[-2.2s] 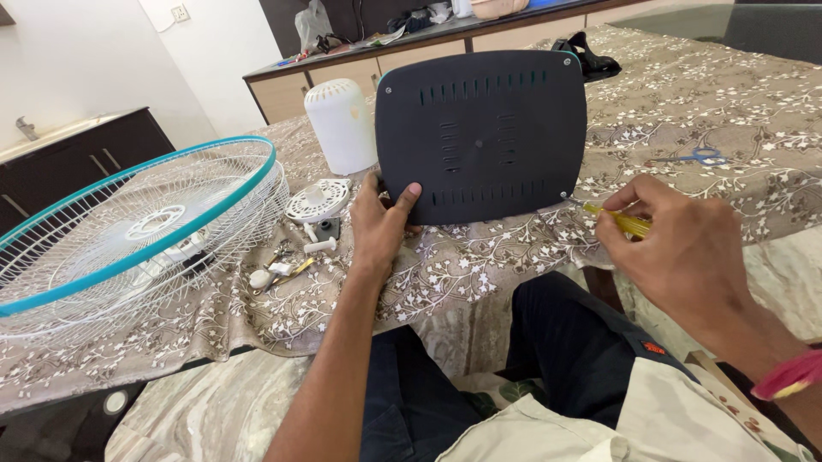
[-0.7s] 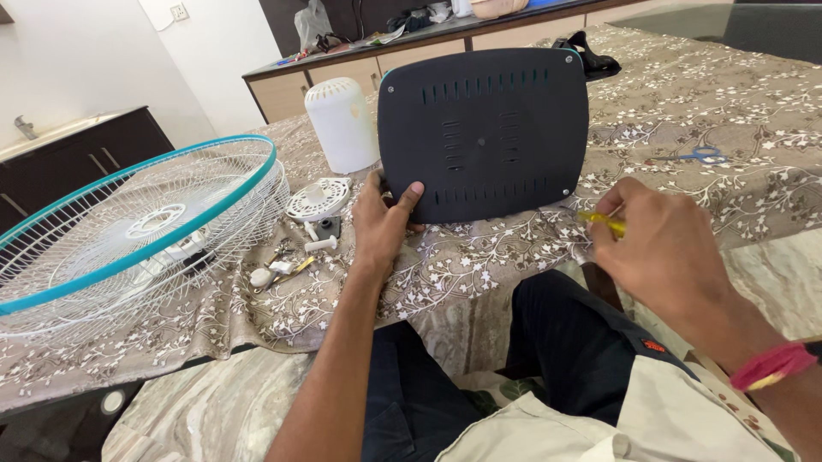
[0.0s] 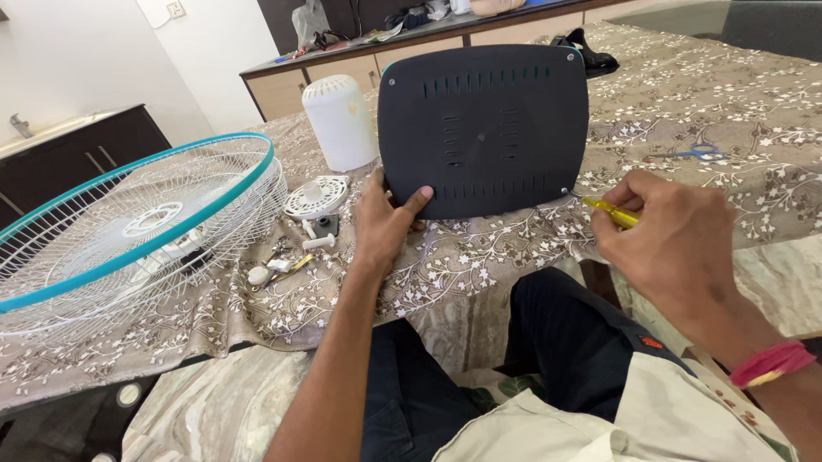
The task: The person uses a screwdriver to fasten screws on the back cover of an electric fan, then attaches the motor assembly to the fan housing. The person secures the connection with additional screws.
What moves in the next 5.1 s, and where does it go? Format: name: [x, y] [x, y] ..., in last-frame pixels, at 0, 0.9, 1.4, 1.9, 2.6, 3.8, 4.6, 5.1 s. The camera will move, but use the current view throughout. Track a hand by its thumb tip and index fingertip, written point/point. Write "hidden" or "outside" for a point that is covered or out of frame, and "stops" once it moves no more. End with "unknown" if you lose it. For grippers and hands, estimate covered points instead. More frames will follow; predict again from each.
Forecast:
right hand: [596, 212]/[610, 205] [596, 223]/[605, 211] [585, 204]/[601, 212] [587, 192]/[609, 196] [597, 199]/[606, 194] [603, 204]/[604, 196] [590, 198]/[592, 201] [593, 195]/[592, 206]

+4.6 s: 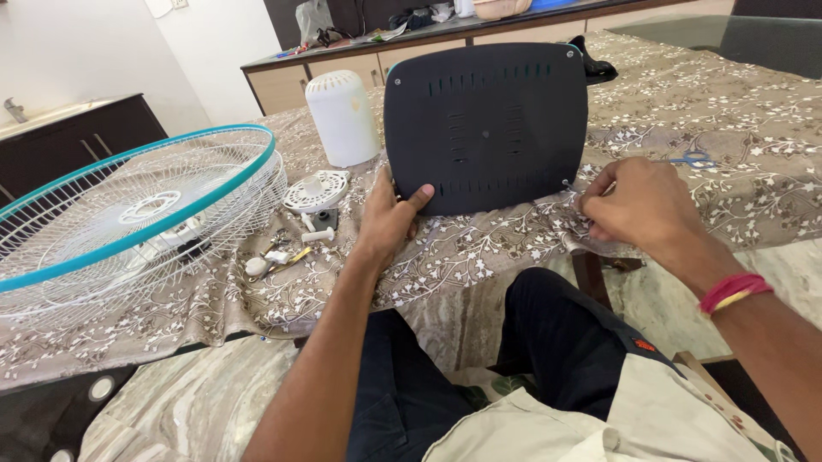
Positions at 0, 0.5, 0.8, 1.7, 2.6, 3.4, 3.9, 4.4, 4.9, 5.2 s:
turquoise fan stand with black bottom cover: [485, 130] [487, 132] [489, 131] [511, 105] hidden [548, 68] [561, 68] [605, 65] [621, 91] [656, 106]
yellow-handled screwdriver: hidden hidden [608, 210] [629, 138] hidden hidden hidden hidden hidden hidden
metal fan motor with white bracket: hidden hidden hidden [403, 117] [403, 117] [350, 97] [356, 94] [359, 107] [388, 166] [414, 178]
left hand: [432, 188]/[410, 171] [433, 186]/[405, 168] [434, 188]/[408, 165] [456, 157]/[439, 147] [430, 138]/[427, 121] [360, 115]/[326, 106] [359, 124]/[327, 97] [363, 139]/[322, 98] [395, 203]/[353, 166] [420, 216]/[370, 179]
right hand: [590, 202]/[591, 206] [592, 200]/[590, 211] [580, 189]/[570, 202] [598, 85]/[597, 95] unknown

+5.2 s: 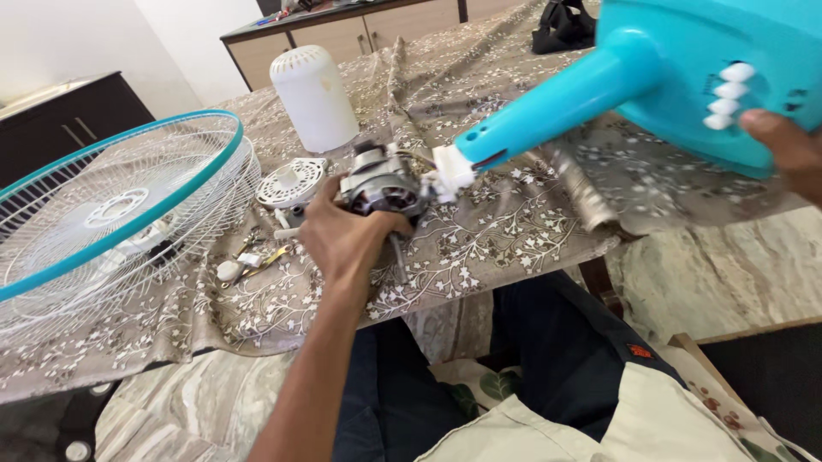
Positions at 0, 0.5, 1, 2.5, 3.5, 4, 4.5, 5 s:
turquoise fan stand with black bottom cover: [694, 74] [675, 53] [647, 80] [668, 86] [650, 89] stops
metal fan motor with white bracket: [384, 185] [366, 166] [359, 185] [360, 199] [350, 218] [326, 228] stops
left hand: [401, 224]/[343, 179] [382, 205]/[332, 164] [376, 217]/[318, 175] [382, 225]/[329, 179] [371, 219]/[332, 197] [234, 251]/[235, 239] [247, 254]/[249, 256] [253, 241]/[257, 239]
right hand: [739, 118]/[742, 77] [718, 92]/[738, 45] [683, 104]/[731, 36] [701, 112]/[748, 46] [506, 181]/[515, 173] [481, 204]/[484, 193] [487, 188]/[491, 176] [493, 180]/[494, 170]

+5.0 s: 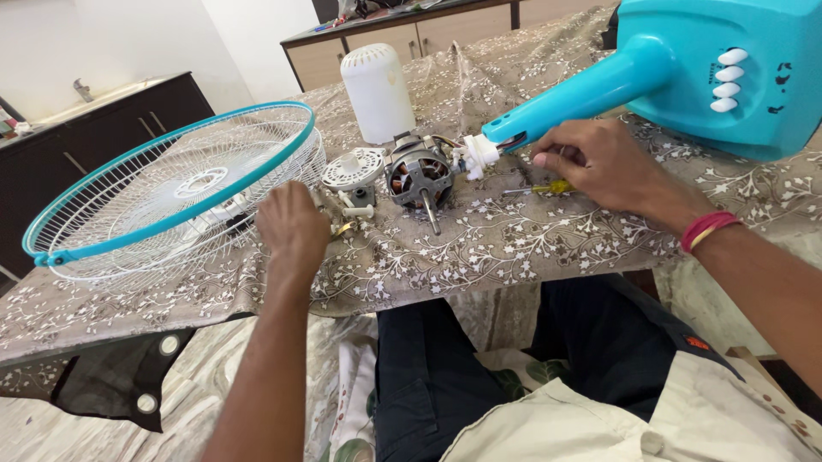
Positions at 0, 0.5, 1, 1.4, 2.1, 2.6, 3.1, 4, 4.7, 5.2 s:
long metal bolt: hidden hidden hidden hidden hidden hidden [500, 148] [496, 146] [531, 142] [514, 126]
left hand: [304, 216]/[308, 214] [448, 168]/[457, 144] [470, 159]/[463, 133] [471, 159]/[465, 135] [473, 164]/[476, 143] [498, 147]/[492, 153] [487, 141]/[491, 136] [466, 109]/[470, 165] [483, 111]/[474, 149] [494, 115]/[492, 114]
right hand: [538, 161]/[538, 152] [498, 137]/[483, 156] [495, 161]/[488, 149] [503, 138]/[492, 139] [503, 164]/[494, 147] [511, 159]/[502, 153] [520, 139]/[506, 144] [515, 154]/[514, 135] [517, 151]/[517, 135] [524, 136]/[527, 118]

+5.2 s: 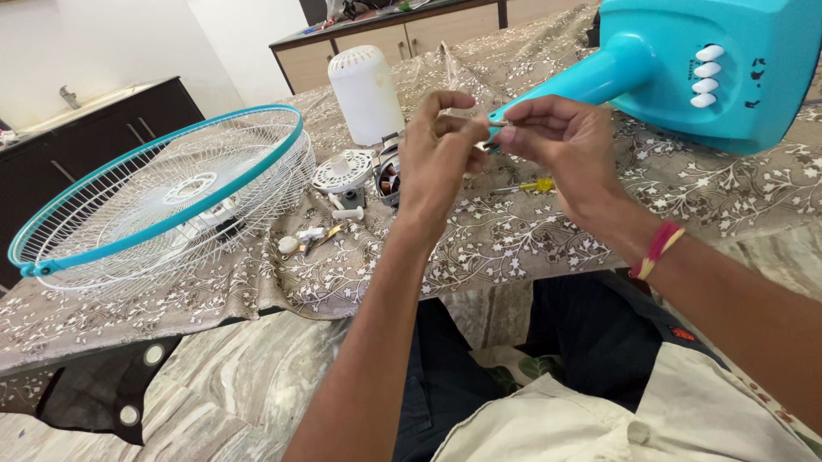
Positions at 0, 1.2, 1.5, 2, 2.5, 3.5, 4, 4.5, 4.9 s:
turquoise fan stand with black bottom cover: [679, 65] [680, 66] [686, 63] [688, 67] [685, 66] [687, 68] [687, 68] [686, 71] [701, 68]
long metal bolt: [496, 124] [472, 109] [472, 110] [475, 118] [478, 114] [474, 115] [480, 112] [482, 109] [474, 105]
left hand: [476, 113]/[474, 113] [467, 103]/[459, 101] [467, 103]/[459, 101] [470, 103]/[469, 98] [472, 102]/[478, 95] [472, 103]/[473, 101] [477, 110]/[471, 104] [488, 142]/[481, 98] [484, 138]/[468, 92]
right hand: [506, 134]/[508, 116] [501, 148]/[497, 138] [509, 143]/[491, 140] [508, 141]/[500, 140] [506, 143]/[497, 139] [508, 146]/[500, 139] [512, 116]/[497, 139] [494, 94]/[492, 127] [491, 101]/[489, 115]

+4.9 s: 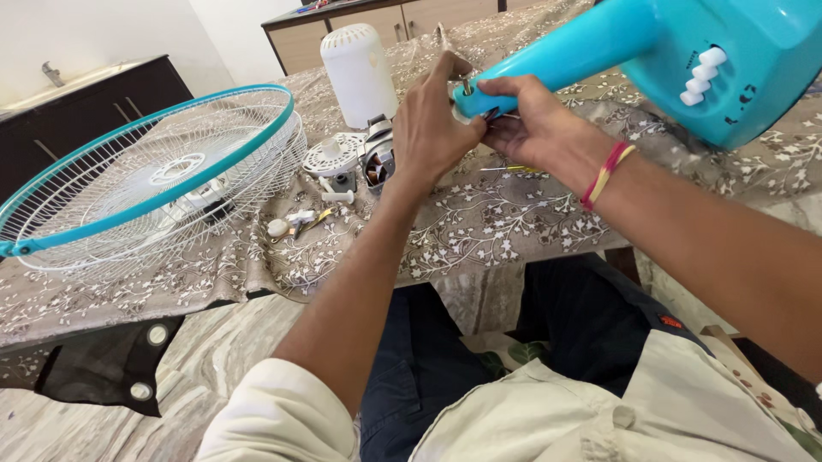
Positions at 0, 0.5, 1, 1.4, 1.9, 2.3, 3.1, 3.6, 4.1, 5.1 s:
metal fan motor with white bracket: [383, 157] [377, 163] [376, 165] [376, 166] [370, 166] [369, 166] [366, 163] [366, 166] [364, 167] [359, 166]
left hand: [477, 121]/[461, 73] [471, 113]/[450, 65] [463, 110]/[438, 61] [463, 109]/[437, 74] [437, 77]/[420, 83] [417, 85]/[402, 90] [432, 95]/[417, 103] [430, 96]/[415, 104] [424, 90]/[410, 100] [417, 89]/[402, 98]
right hand: [484, 82]/[483, 98] [479, 80]/[474, 83] [472, 78]/[465, 84] [468, 77]/[465, 84] [469, 77]/[469, 85] [471, 81]/[471, 89] [481, 83]/[480, 88] [490, 73]/[488, 82] [476, 86]/[476, 88] [465, 93]/[466, 92]

